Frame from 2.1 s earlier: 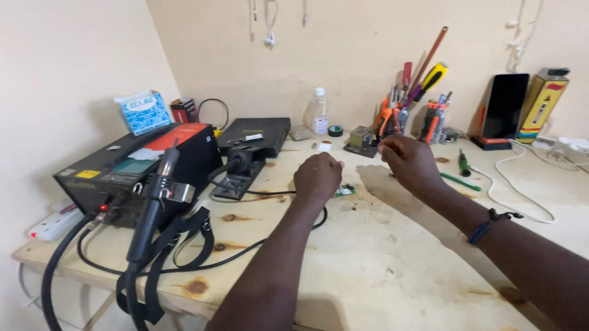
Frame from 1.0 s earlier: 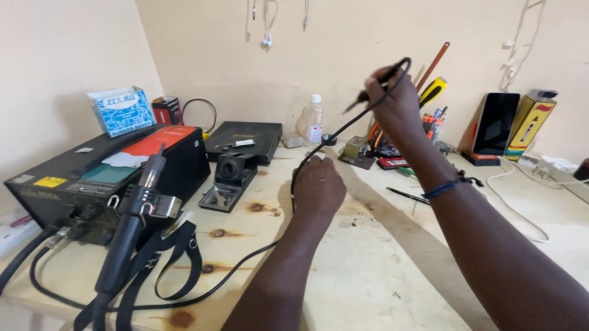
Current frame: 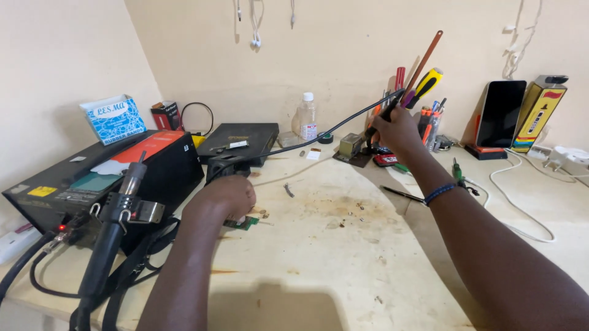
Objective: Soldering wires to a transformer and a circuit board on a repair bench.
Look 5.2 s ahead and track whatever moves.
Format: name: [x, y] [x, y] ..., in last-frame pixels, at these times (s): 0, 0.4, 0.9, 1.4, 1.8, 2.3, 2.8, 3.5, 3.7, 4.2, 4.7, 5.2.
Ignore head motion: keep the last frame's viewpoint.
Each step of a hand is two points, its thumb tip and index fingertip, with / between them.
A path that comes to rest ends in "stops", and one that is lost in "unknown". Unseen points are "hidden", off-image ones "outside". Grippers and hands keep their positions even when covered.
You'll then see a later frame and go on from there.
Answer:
black soldering iron: [380, 120] [391, 121] [388, 126] [390, 123] [388, 124] [403, 172] [400, 184] [406, 184] [405, 185] [405, 186] [402, 187] [397, 189]
small green circuit board: [243, 222] [282, 222] [320, 219] stops
short piece of solder wire: [288, 190] [288, 190] [290, 201] hidden hidden hidden hidden hidden hidden [359, 221] stops
left hand: [248, 225]/[245, 208] [288, 217]/[289, 220] [287, 176]/[281, 179] [289, 186]/[292, 185] [289, 188]/[291, 189] [308, 176]/[313, 176] [340, 200]/[348, 197] [361, 219]/[366, 220] [359, 221]/[362, 224] [352, 216]/[357, 211] [349, 219]/[352, 218] [349, 217]/[353, 220]
right hand: [372, 119]/[371, 126] [385, 124]/[383, 130] [382, 136]/[382, 142] [388, 130]/[390, 134] [387, 125]/[383, 130] [413, 150]/[415, 155] [409, 165]/[408, 175] [412, 163]/[411, 173] [409, 163]/[413, 175] [403, 167]/[406, 177] [406, 167]/[408, 178] [396, 176]/[399, 171]

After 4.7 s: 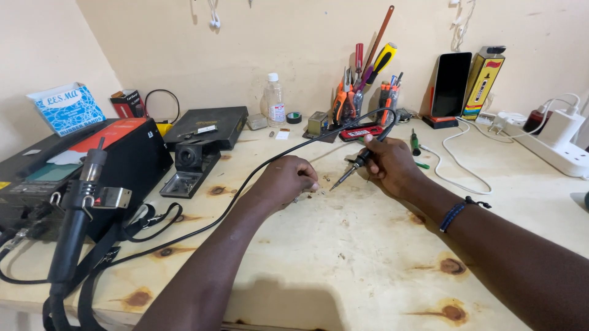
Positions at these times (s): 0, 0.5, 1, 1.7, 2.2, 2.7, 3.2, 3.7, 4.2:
small green circuit board: [291, 194] [291, 194] [291, 194] [291, 194] [291, 194] [291, 194] [291, 194] [301, 186] [290, 167]
small metal transformer: [318, 123] [318, 123] [318, 123] [318, 123] [306, 113] [281, 219] [282, 216] [277, 207] [277, 207]
left hand: [314, 189]/[318, 189] [313, 187]/[317, 190] [308, 150]/[311, 161] [329, 121]/[311, 124] [299, 112]/[292, 122] [316, 172]/[309, 178] [290, 178]/[294, 177] [299, 196]/[288, 183] [293, 164]/[272, 171]
right hand: [365, 139]/[367, 149] [357, 148]/[360, 144] [370, 148]/[372, 141] [370, 150]/[368, 142] [368, 149]/[367, 141] [366, 149]/[368, 142] stops

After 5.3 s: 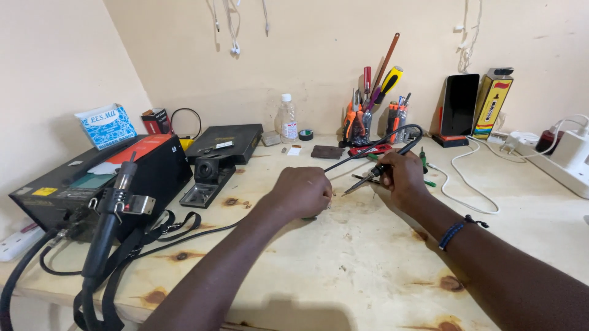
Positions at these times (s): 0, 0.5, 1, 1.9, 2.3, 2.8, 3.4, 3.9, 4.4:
black soldering iron: [378, 170] [380, 169] [380, 169] [383, 165] [380, 158] [345, 143] [342, 146] [344, 150] [351, 156]
small metal transformer: [310, 215] hidden hidden [311, 206] [307, 201] stops
left hand: [326, 202]/[324, 197] [326, 201]/[324, 203] [325, 201]/[324, 207] [309, 188]/[313, 188] [299, 186]/[307, 182] [299, 173]/[300, 182] [274, 150]/[284, 174] [295, 172]/[298, 167] [300, 167]/[302, 168]
right hand: [383, 160]/[388, 159] [383, 160]/[387, 157] [384, 159]/[387, 158] [385, 154]/[390, 152] [384, 149]/[389, 146] [346, 128]/[348, 127] [337, 132]/[338, 126] [343, 138]/[345, 135] [354, 144]/[358, 140]

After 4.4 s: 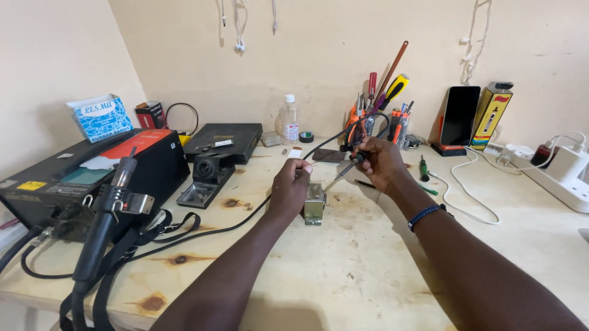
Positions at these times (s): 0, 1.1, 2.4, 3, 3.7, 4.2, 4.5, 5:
left hand: [308, 168]/[310, 168] [310, 188]/[309, 190] [315, 194]/[313, 192] [316, 194]/[314, 193] [317, 195]/[314, 193] [318, 195]/[315, 193] [318, 193]/[315, 193] [314, 193]/[310, 194]
right hand: [362, 147]/[365, 143] [366, 152]/[370, 148] [355, 154]/[359, 150] stops

